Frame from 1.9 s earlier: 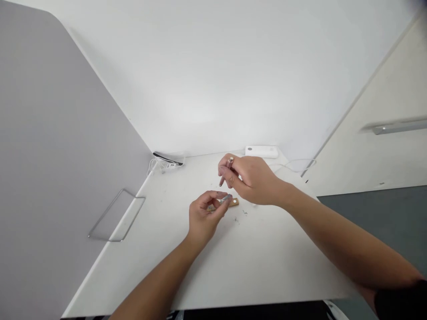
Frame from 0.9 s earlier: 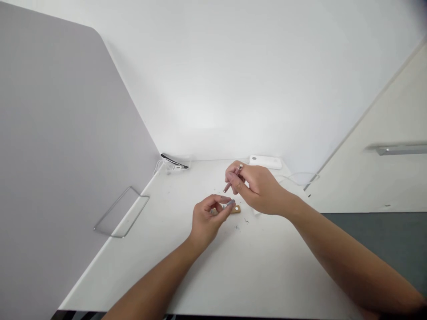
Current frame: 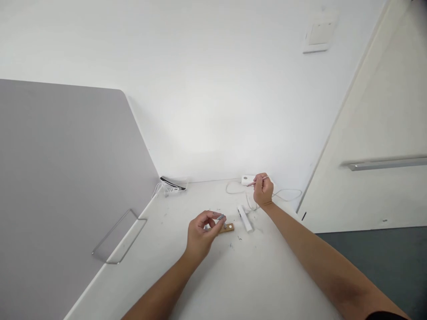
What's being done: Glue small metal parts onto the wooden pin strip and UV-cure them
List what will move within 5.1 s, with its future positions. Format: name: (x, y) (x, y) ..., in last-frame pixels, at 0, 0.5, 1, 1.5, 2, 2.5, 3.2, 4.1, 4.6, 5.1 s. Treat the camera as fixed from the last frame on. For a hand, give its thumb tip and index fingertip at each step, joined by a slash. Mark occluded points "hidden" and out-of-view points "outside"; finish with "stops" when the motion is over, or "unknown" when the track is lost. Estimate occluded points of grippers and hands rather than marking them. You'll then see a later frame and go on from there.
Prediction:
pink metal pen tool: (258, 181) (254, 184) (250, 187) (247, 186) (245, 178) (220, 205) (220, 203) (227, 206) (220, 199) (217, 210)
left hand: (225, 219)/(220, 221) (226, 220)/(222, 223) (227, 222)/(224, 225) (230, 225)/(226, 228) (227, 223)/(224, 224) (227, 223)/(225, 225) (227, 224)/(224, 225) (227, 224)/(225, 224) (227, 223)/(225, 225) (226, 224)/(223, 228)
right hand: (259, 175)/(254, 183) (254, 180)/(252, 186) (250, 182)/(248, 188) (246, 183)/(245, 184) (245, 173)/(242, 179) (217, 198)/(220, 211) (217, 199)/(222, 208) (220, 204)/(231, 214) (219, 199)/(225, 207) (214, 207)/(223, 217)

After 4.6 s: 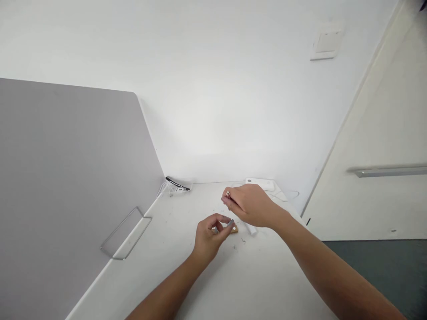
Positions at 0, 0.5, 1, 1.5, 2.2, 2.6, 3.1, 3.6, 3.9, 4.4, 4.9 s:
pink metal pen tool: (226, 199) (224, 210) (226, 211) (234, 205) (235, 200) (225, 213) (232, 215) (234, 195) (231, 215) (235, 198) (229, 201)
right hand: (226, 199)/(232, 207) (221, 206)/(230, 216) (223, 216)/(235, 223) (229, 202)/(238, 211) (232, 195)/(239, 206) (221, 209)/(228, 220) (225, 212)/(236, 223) (231, 191)/(235, 201) (225, 213)/(234, 224) (231, 194)/(238, 204) (226, 196)/(230, 206)

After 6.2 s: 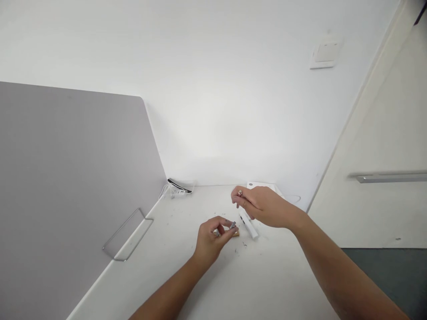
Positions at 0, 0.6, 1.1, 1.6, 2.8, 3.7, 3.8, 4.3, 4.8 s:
pink metal pen tool: (239, 199) (252, 191) (277, 183) (255, 198) (246, 206) stops
right hand: (237, 196)/(238, 205) (250, 205)/(256, 205) (290, 195)/(271, 194) (254, 199)/(244, 203) (250, 206)/(243, 204) (237, 233)/(234, 226) (236, 232)/(234, 226) (237, 234)/(232, 230) (239, 230)/(236, 230)

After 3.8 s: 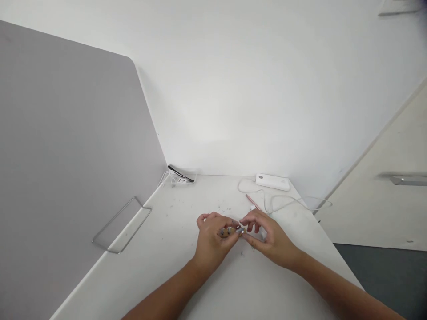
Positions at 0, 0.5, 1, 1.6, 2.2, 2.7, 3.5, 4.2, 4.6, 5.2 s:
left hand: (236, 231)/(238, 231) (238, 235)/(233, 228) (235, 236)/(236, 225) (231, 239)/(230, 210) (221, 246)/(225, 219) (221, 239)/(226, 217) (219, 239)/(226, 220) (219, 242)/(225, 221) (223, 249)/(223, 219) (221, 223)/(217, 203)
right hand: (245, 235)/(242, 228) (245, 238)/(240, 233) (247, 233)/(244, 232) (246, 228)/(246, 228) (244, 234)/(245, 230) (245, 231)/(244, 231) (254, 231)/(249, 215) (258, 233)/(259, 217) (260, 238)/(259, 216) (261, 239)/(258, 214)

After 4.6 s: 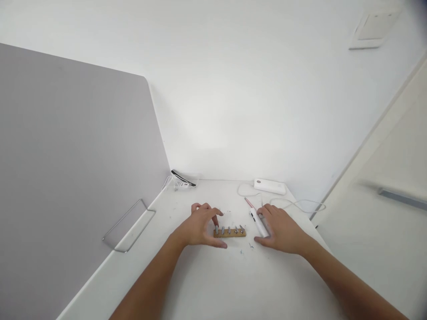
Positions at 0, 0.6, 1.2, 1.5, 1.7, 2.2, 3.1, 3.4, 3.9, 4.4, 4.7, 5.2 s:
white handheld UV lamp: (259, 223) (257, 220) (260, 217) (260, 222) (255, 235) (253, 244) (253, 245) (254, 246) (253, 249) (224, 209) (223, 204) (231, 200)
thin white cable: (282, 200) (282, 200) (291, 207) (292, 213) (287, 220) (286, 224) (287, 224) (286, 224) (289, 226) (271, 240) (271, 241) (265, 229)
left hand: (225, 246)/(224, 219) (222, 222)/(218, 204) (219, 215)/(218, 213) (220, 210)/(225, 208) (229, 215)/(235, 207) (248, 244)/(248, 222) (252, 245)/(245, 226) (251, 249)/(246, 229) (242, 246)/(250, 232) (223, 215)/(223, 204) (221, 213)/(220, 206) (226, 216)/(224, 204)
right hand: (258, 237)/(258, 217) (259, 237)/(257, 215) (260, 230)/(265, 203) (258, 237)/(264, 207) (255, 249)/(259, 216) (254, 261)/(257, 229) (256, 264)/(255, 237) (261, 265)/(257, 238) (263, 258)/(251, 241) (225, 200)/(228, 207) (217, 205)/(220, 195) (225, 197)/(231, 201)

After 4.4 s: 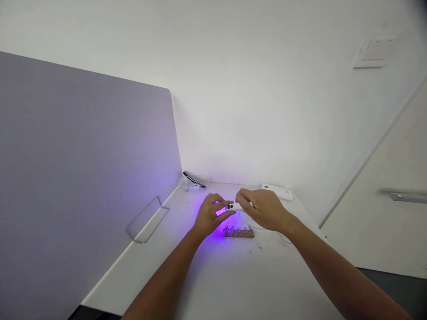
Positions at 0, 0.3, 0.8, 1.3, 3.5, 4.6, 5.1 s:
white handheld UV lamp: (237, 206) (236, 202) (243, 199) (267, 182) outside (244, 195) (239, 210)
thin white cable: (280, 237) (280, 238) (274, 227) (283, 220) (308, 177) (234, 188) (244, 187)
left hand: (234, 213)/(234, 203) (233, 210)/(232, 205) (238, 214)/(236, 202) (244, 219)/(244, 206) (235, 189)/(232, 192) (227, 213)/(227, 211) (224, 244)/(233, 218)
right hand: (238, 198)/(240, 205) (230, 202)/(232, 194) (238, 196)/(243, 200) (263, 175)/(265, 182) outside (241, 195)/(240, 196) (234, 205)/(235, 209)

